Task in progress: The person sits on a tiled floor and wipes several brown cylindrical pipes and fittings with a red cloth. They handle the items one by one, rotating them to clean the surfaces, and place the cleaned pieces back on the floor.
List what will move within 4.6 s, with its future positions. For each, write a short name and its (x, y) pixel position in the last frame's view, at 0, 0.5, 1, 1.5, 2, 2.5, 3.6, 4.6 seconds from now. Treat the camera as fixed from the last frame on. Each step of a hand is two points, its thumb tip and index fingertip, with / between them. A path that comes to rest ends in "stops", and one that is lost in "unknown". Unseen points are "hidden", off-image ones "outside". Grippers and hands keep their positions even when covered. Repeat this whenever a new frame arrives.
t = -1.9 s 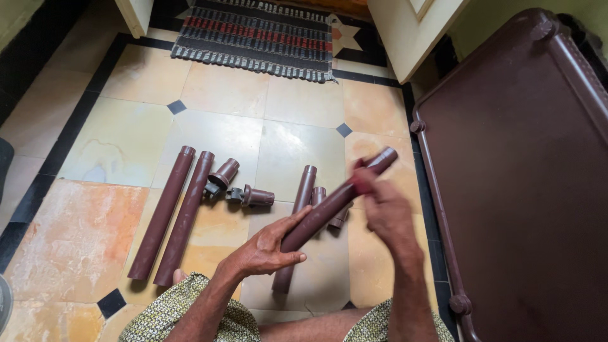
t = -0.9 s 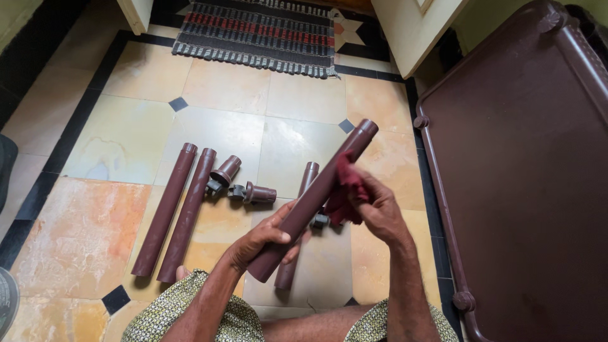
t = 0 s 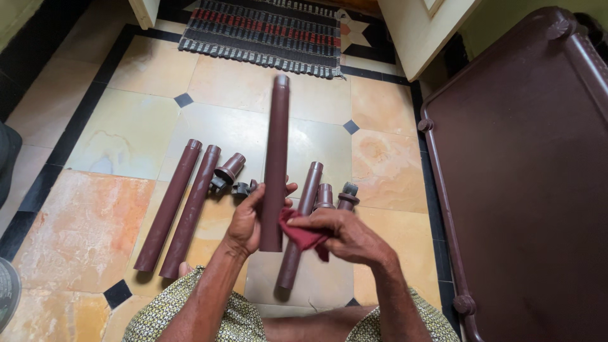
brown plastic pipe: (276, 163) (241, 154) (213, 148) (241, 140) (236, 156) (246, 156) (332, 212) (330, 210)
red cloth: (304, 235) (288, 252) (270, 265) (294, 257) (303, 244) (309, 246) (377, 166) (395, 174)
left hand: (260, 184)/(283, 182) (226, 170)/(256, 169) (227, 176)/(238, 163) (261, 181)/(262, 164) (262, 180)/(260, 160) (258, 177)/(257, 159) (304, 241)/(316, 204) (301, 223)/(312, 211)
right hand: (317, 243)/(291, 223) (301, 263)/(274, 232) (280, 246)/(266, 229) (293, 227)/(288, 230) (311, 209)/(302, 219) (310, 208)/(302, 225) (376, 179)/(378, 163) (392, 176)/(399, 162)

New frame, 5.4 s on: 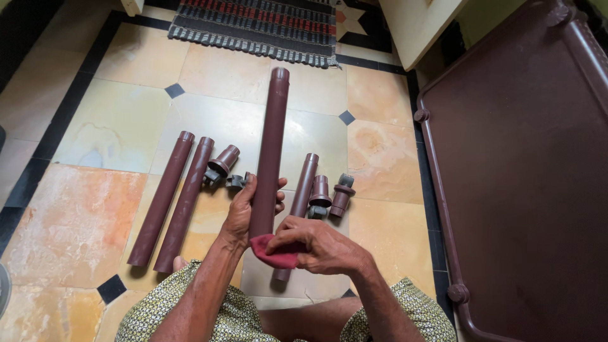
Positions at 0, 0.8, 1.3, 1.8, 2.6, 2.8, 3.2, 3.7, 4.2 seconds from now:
brown plastic pipe: (271, 160) (283, 167) (328, 206) (302, 182) (288, 177) (273, 163) (227, 143) (223, 135) (234, 129)
red cloth: (275, 253) (300, 210) (401, 160) (307, 202) (301, 202) (280, 242) (266, 225) (269, 248) (286, 256)
left hand: (247, 175)/(275, 178) (265, 183)/(284, 182) (304, 232)/(310, 204) (291, 208)/(297, 188) (275, 186)/(293, 194) (257, 174)/(277, 177) (219, 153)/(247, 160) (226, 153)/(237, 148) (257, 167)/(238, 142)
right hand: (285, 263)/(265, 249) (306, 221)/(291, 208) (400, 168)/(401, 152) (317, 210)/(305, 191) (311, 208)/(296, 193) (289, 245)/(274, 239) (279, 236)/(264, 213) (283, 227)/(274, 210) (283, 221)/(280, 222)

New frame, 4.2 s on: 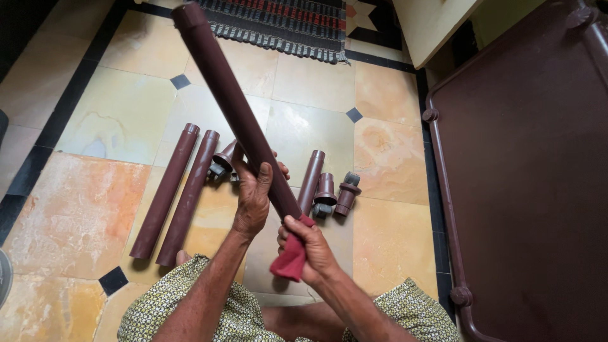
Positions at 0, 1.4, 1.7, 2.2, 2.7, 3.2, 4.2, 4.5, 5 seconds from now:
brown plastic pipe: (244, 123) (236, 138) (230, 131) (309, 188) (332, 217) (332, 204) (296, 168) (309, 199) (306, 204)
red cloth: (292, 255) (297, 244) (323, 203) (326, 184) (391, 178) (425, 166) (292, 211) (349, 175) (359, 181)
left hand: (267, 163)/(248, 136) (265, 163)/(253, 143) (242, 162)/(242, 146) (301, 206)/(312, 181) (299, 233)/(319, 224) (309, 220)/(318, 211) (276, 176)/(290, 186) (292, 201)/(306, 178) (297, 207)/(313, 188)
right hand: (290, 219)/(287, 219) (286, 220)/(285, 210) (323, 219)/(310, 192) (329, 193)/(323, 170) (402, 167)/(395, 156) (423, 162)/(427, 152) (304, 221)/(288, 206) (347, 177)/(348, 165) (362, 174)/(362, 162)

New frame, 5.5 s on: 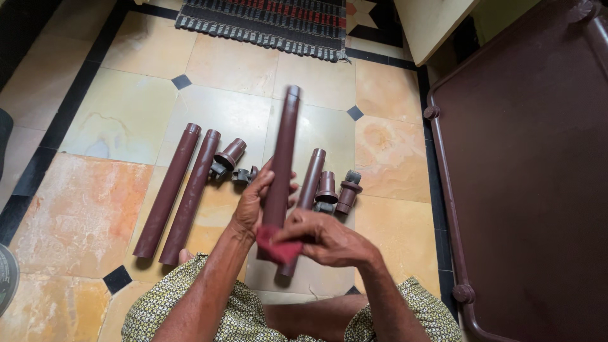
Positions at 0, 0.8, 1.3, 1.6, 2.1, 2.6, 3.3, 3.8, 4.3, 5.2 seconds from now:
brown plastic pipe: (282, 171) (202, 124) (248, 168) (197, 178) (179, 183) (174, 190) (173, 191) (172, 192) (173, 201) (173, 201)
red cloth: (278, 245) (292, 274) (282, 201) (222, 202) (198, 206) (194, 203) (196, 203) (197, 202) (232, 201) (358, 197)
left hand: (271, 175)/(279, 159) (205, 147)/(215, 136) (244, 174)/(243, 163) (198, 186)/(185, 166) (179, 193)/(165, 179) (177, 197)/(155, 180) (174, 199)/(147, 178) (172, 199)/(144, 172) (178, 191)/(152, 162) (305, 231)/(289, 207)
right hand: (293, 250)/(273, 241) (286, 267)/(267, 248) (276, 179)/(273, 188) (204, 185)/(208, 188) (180, 193)/(183, 195) (177, 198)/(185, 202) (180, 195)/(188, 197) (181, 195)/(188, 197) (217, 185)/(217, 188) (374, 190)/(363, 175)

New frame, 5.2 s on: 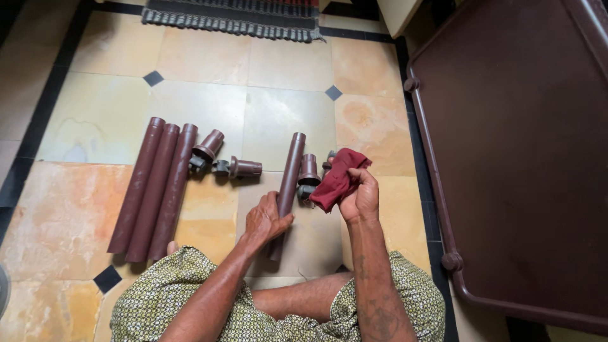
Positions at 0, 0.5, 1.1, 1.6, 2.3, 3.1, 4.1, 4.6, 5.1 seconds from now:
brown plastic pipe: (287, 195) (282, 171) (275, 166) (296, 192) (302, 204) (299, 193) (296, 186) (300, 177) (304, 206)
red cloth: (338, 179) (331, 185) (274, 157) (316, 140) (343, 144) (321, 182) (293, 171) (285, 173) (370, 161)
left hand: (290, 216)/(274, 194) (269, 181)/(284, 174) (270, 176)/(277, 156) (285, 199)/(299, 177) (290, 208)/(307, 186) (284, 201)/(303, 177) (294, 207)/(290, 170) (288, 207)/(282, 171) (293, 229)/(300, 190)
right hand: (352, 170)/(342, 156) (341, 177)/(337, 163) (280, 181)/(276, 157) (334, 160)/(324, 134) (355, 164)/(350, 136) (327, 184)/(339, 144) (302, 177)/(297, 156) (292, 184)/(290, 160) (373, 149)/(370, 142)

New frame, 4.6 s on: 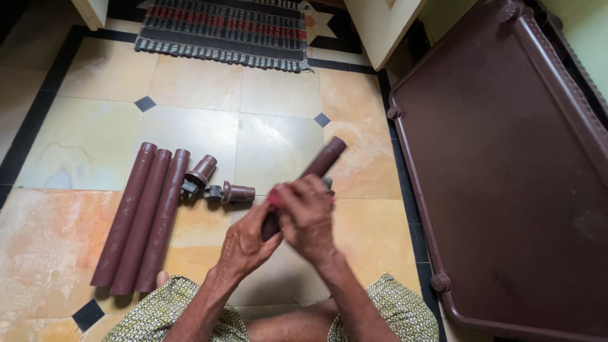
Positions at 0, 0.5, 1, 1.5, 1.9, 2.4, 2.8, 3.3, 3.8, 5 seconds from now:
brown plastic pipe: (290, 201) (295, 231) (303, 240) (285, 212) (299, 232) (292, 216) (297, 238) (260, 193) (294, 222) (240, 154)
red cloth: (275, 199) (357, 183) (380, 194) (325, 174) (371, 177) (352, 179) (373, 186) (256, 221) (328, 173) (258, 228)
left hand: (280, 233)/(272, 197) (285, 254)/(291, 215) (288, 260)/(298, 227) (279, 235)/(280, 192) (286, 251)/(304, 235) (283, 241)/(285, 200) (283, 244)/(309, 242) (221, 196)/(249, 184) (289, 241)/(295, 214) (239, 174)/(242, 159)
right hand: (283, 210)/(280, 187) (359, 171)/(356, 164) (379, 169)/(357, 170) (340, 176)/(340, 168) (388, 175)/(359, 161) (360, 171)/(357, 163) (366, 188)/(338, 169) (249, 236)/(276, 195) (342, 160)/(328, 155) (258, 225)/(255, 209)

